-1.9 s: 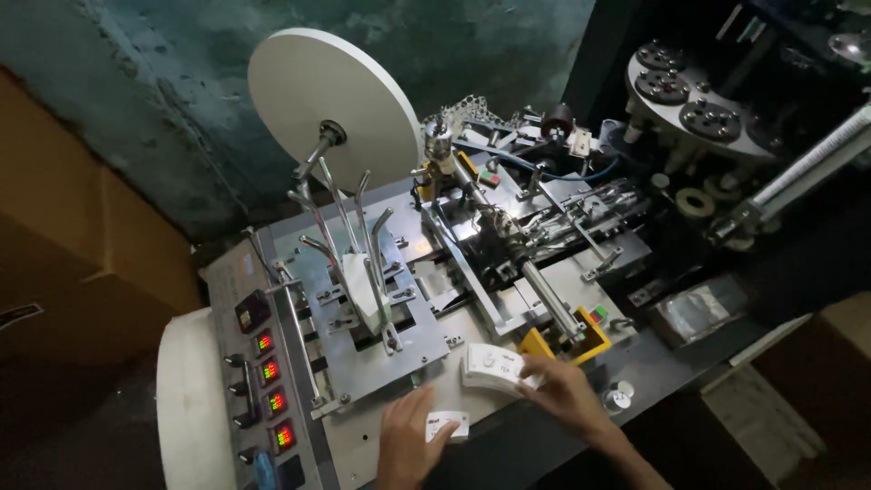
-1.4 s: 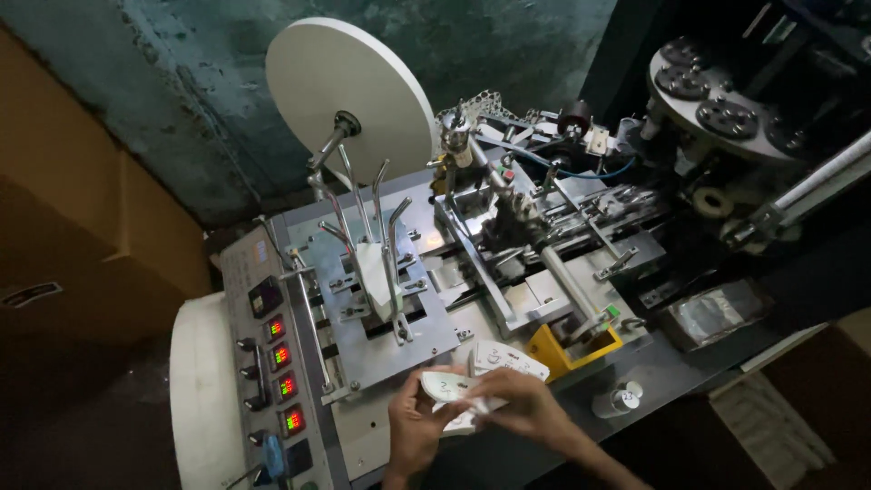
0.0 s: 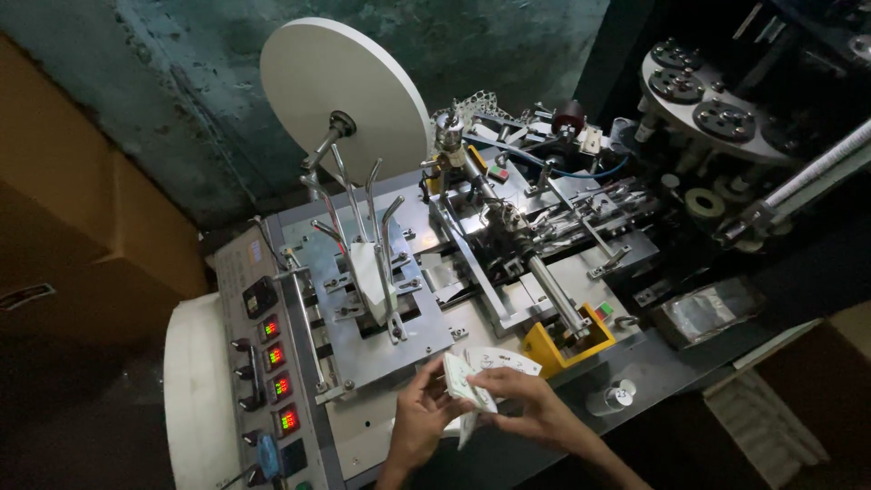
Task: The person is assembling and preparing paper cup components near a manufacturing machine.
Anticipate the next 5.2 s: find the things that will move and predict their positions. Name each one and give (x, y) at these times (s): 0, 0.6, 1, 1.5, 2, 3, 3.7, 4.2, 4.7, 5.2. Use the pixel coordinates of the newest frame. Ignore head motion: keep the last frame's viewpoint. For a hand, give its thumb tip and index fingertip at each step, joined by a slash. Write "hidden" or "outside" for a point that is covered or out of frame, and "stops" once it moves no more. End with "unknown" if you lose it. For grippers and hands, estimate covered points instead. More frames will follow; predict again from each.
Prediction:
small bunch of printed paper cup blanks: (467, 382) (478, 354) (489, 355) (459, 383) (426, 388) (476, 362) (447, 384) (422, 369) (446, 367) (470, 366)
left hand: (470, 403)/(451, 355) (468, 370)/(444, 333) (443, 390)/(432, 358) (469, 407)/(444, 354) (443, 392)/(433, 376) (467, 413)/(439, 366) (460, 404)/(434, 348) (437, 380)/(419, 350) (410, 438)/(402, 385) (472, 396)/(446, 344)
right hand: (490, 426)/(469, 380) (502, 384)/(492, 362) (513, 381)/(513, 367) (492, 408)/(484, 376) (460, 405)/(467, 393) (501, 386)/(496, 361) (476, 425)/(463, 385) (458, 392)/(461, 380) (489, 388)/(487, 368) (498, 393)/(492, 359)

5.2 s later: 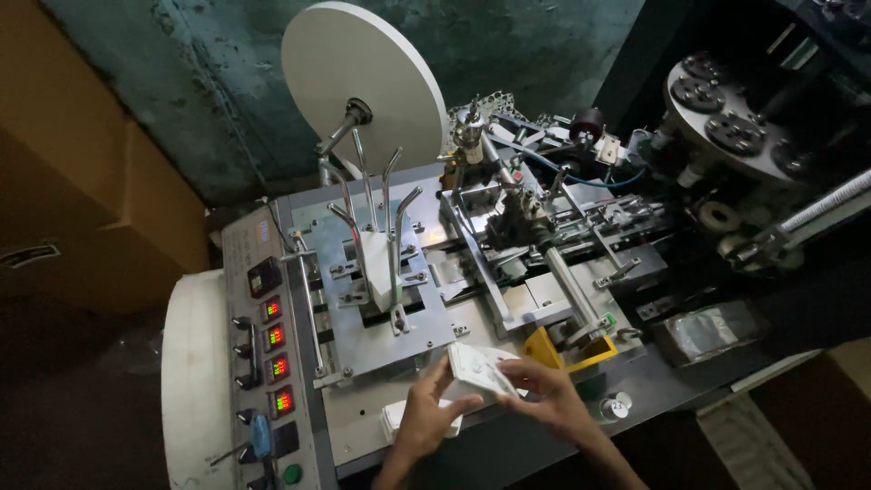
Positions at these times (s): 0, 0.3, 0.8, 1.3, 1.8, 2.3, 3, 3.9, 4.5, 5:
small bunch of printed paper cup blanks: (479, 372) (497, 360) (475, 390) (441, 382) (334, 377) (411, 381) hidden (432, 382) (432, 415) (495, 371)
thick stack of printed paper cup blanks: (419, 419) (419, 419) (419, 419) (419, 419) (419, 419) (419, 419) (421, 407) (438, 416) (430, 422) (431, 411)
left hand: (481, 402)/(456, 348) (480, 397)/(444, 337) (481, 411)/(464, 361) (452, 385)/(446, 367) (353, 383)/(328, 353) (419, 384)/(408, 363) (407, 438)/(393, 376) (450, 388)/(443, 372) (409, 438)/(403, 394) (464, 417)/(442, 371)
right hand: (506, 401)/(501, 366) (515, 393)/(511, 366) (505, 420)/(494, 377) (467, 403)/(467, 392) (449, 417)/(447, 393) (448, 404)/(458, 395) (481, 398)/(479, 375) (467, 403)/(471, 394) (466, 427)/(460, 405) (514, 401)/(511, 376)

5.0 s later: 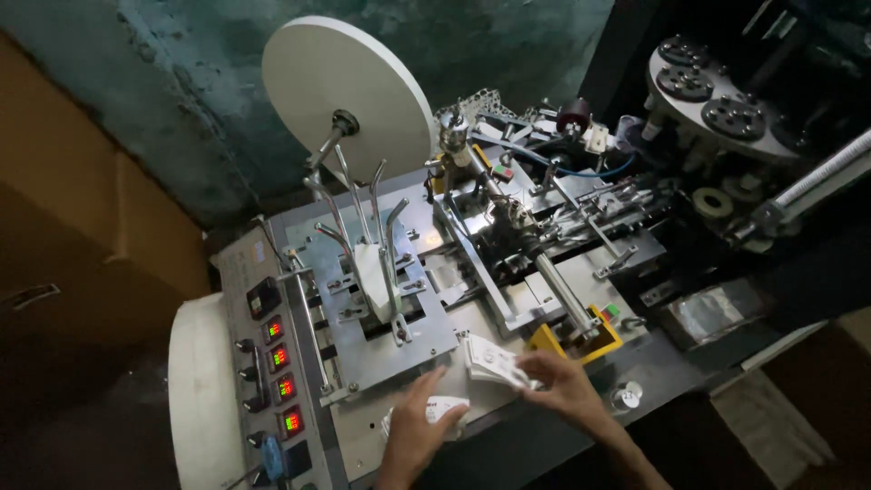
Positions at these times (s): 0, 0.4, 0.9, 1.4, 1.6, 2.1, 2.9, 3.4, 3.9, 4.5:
small bunch of printed paper cup blanks: (495, 362) (455, 388) (429, 363) (417, 384) (425, 379) (434, 386) (482, 367) (446, 356) (430, 379) (503, 338)
thick stack of printed paper cup blanks: (429, 415) (429, 415) (429, 415) (429, 415) (429, 415) (434, 396) (441, 397) (441, 397) (430, 398) (429, 392)
left hand: (467, 412)/(442, 366) (469, 403)/(450, 366) (422, 372)/(404, 344) (412, 387)/(391, 359) (434, 387)/(417, 358) (425, 412)/(412, 369) (488, 391)/(465, 343) (457, 370)/(440, 338) (420, 403)/(402, 366) (421, 405)/(392, 363)
right hand: (516, 390)/(512, 366) (472, 413)/(456, 391) (461, 391)/(460, 365) (459, 420)/(454, 387) (455, 413)/(455, 386) (457, 410)/(457, 397) (516, 392)/(505, 354) (475, 385)/(474, 368) (455, 400)/(451, 371) (524, 359)/(527, 347)

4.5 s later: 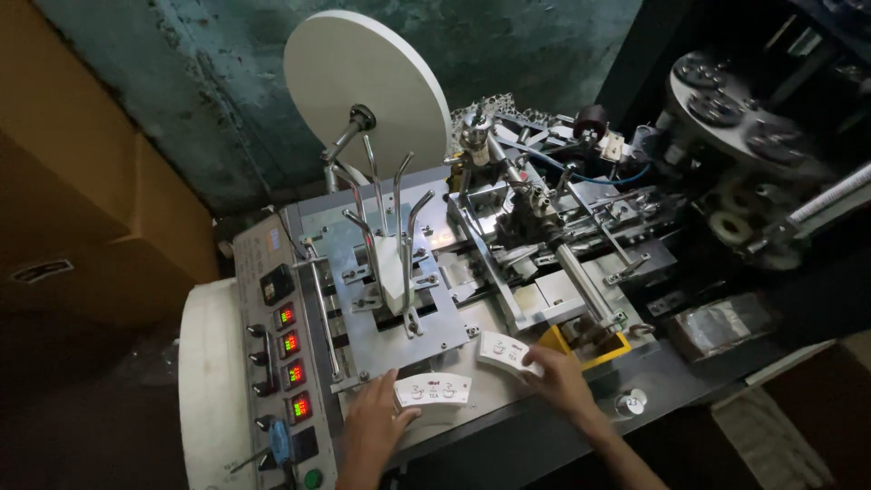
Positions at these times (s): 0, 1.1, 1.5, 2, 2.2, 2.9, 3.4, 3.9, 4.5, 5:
small bunch of printed paper cup blanks: (506, 353) (448, 390) (515, 360) (505, 363) (506, 362) (476, 393) (450, 372) (513, 363) (477, 398) (455, 380)
thick stack of printed paper cup blanks: (431, 396) (469, 401) (456, 416) (456, 416) (456, 416) (456, 416) (456, 416) (452, 406) (456, 430) (456, 430)
left hand: (420, 412)/(394, 367) (454, 405)/(422, 354) (455, 407)/(442, 374) (464, 411)/(454, 377) (466, 410)/(452, 374) (493, 412)/(478, 370) (458, 402)/(423, 342) (425, 424)/(415, 377) (491, 418)/(476, 370) (464, 398)/(442, 351)
right hand: (526, 376)/(530, 364) (472, 414)/(473, 400) (530, 391)/(532, 372) (523, 386)/(526, 372) (523, 383)/(526, 371) (496, 435)/(481, 392) (469, 405)/(473, 384) (511, 393)/(511, 375) (498, 434)/(482, 397) (481, 409)/(484, 388)

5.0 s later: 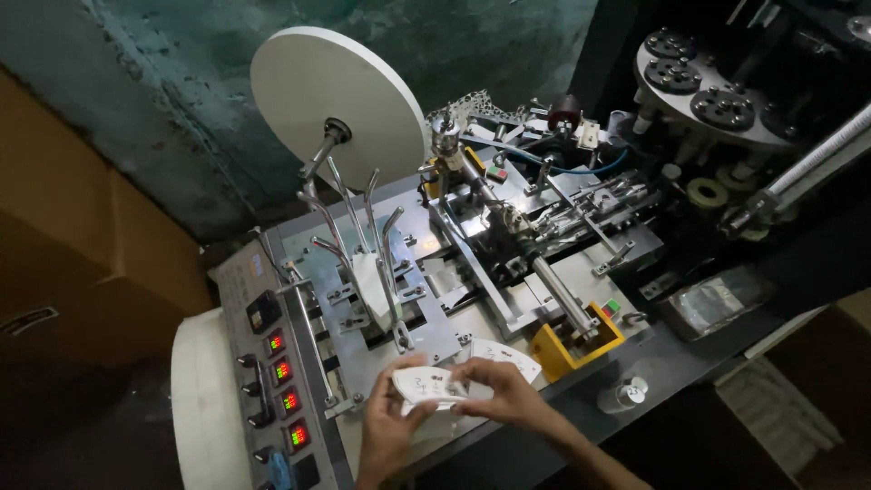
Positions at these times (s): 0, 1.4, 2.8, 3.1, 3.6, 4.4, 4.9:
small bunch of printed paper cup blanks: (429, 384) (429, 385) (445, 398) (426, 386) (420, 406) (472, 381) (417, 388)
thick stack of printed paper cup blanks: (429, 421) (429, 421) (429, 421) (429, 421) (412, 428) stops
left hand: (437, 400)/(412, 356) (442, 392)/(436, 371) (459, 416)/(447, 374) (441, 395)/(431, 370) (406, 438)/(395, 388) (433, 424)/(412, 371) (430, 391)/(423, 375)
right hand: (458, 410)/(459, 388) (458, 411)/(454, 391) (469, 443)/(454, 398) (453, 421)/(451, 399) (443, 428)/(441, 416) (495, 408)/(488, 378) (448, 415)/(451, 397)

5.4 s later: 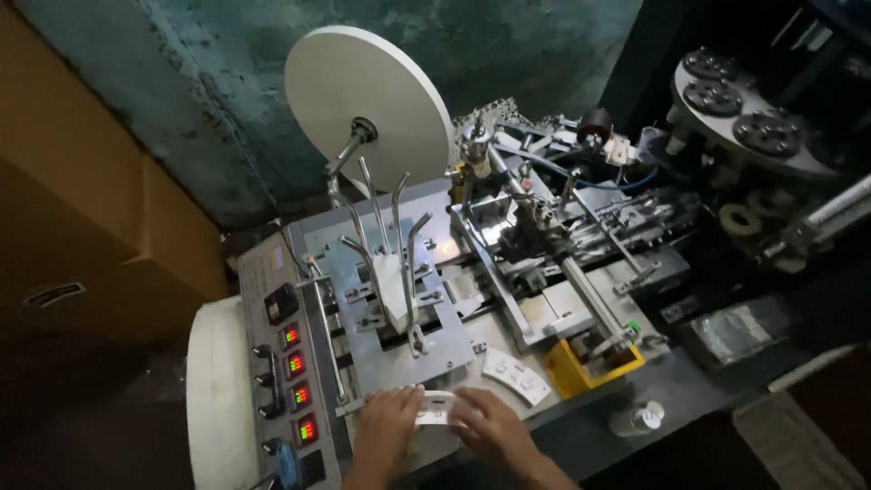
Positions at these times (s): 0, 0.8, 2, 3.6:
thick stack of printed paper cup blanks: (433, 423) (424, 433) (458, 425) (384, 410)
left hand: (417, 426)/(419, 385) (411, 444)/(400, 393) (470, 467)/(434, 368) unknown
right hand: (457, 418)/(457, 389) (448, 446)/(435, 392) (448, 426)/(462, 380) (352, 468)/(329, 431)

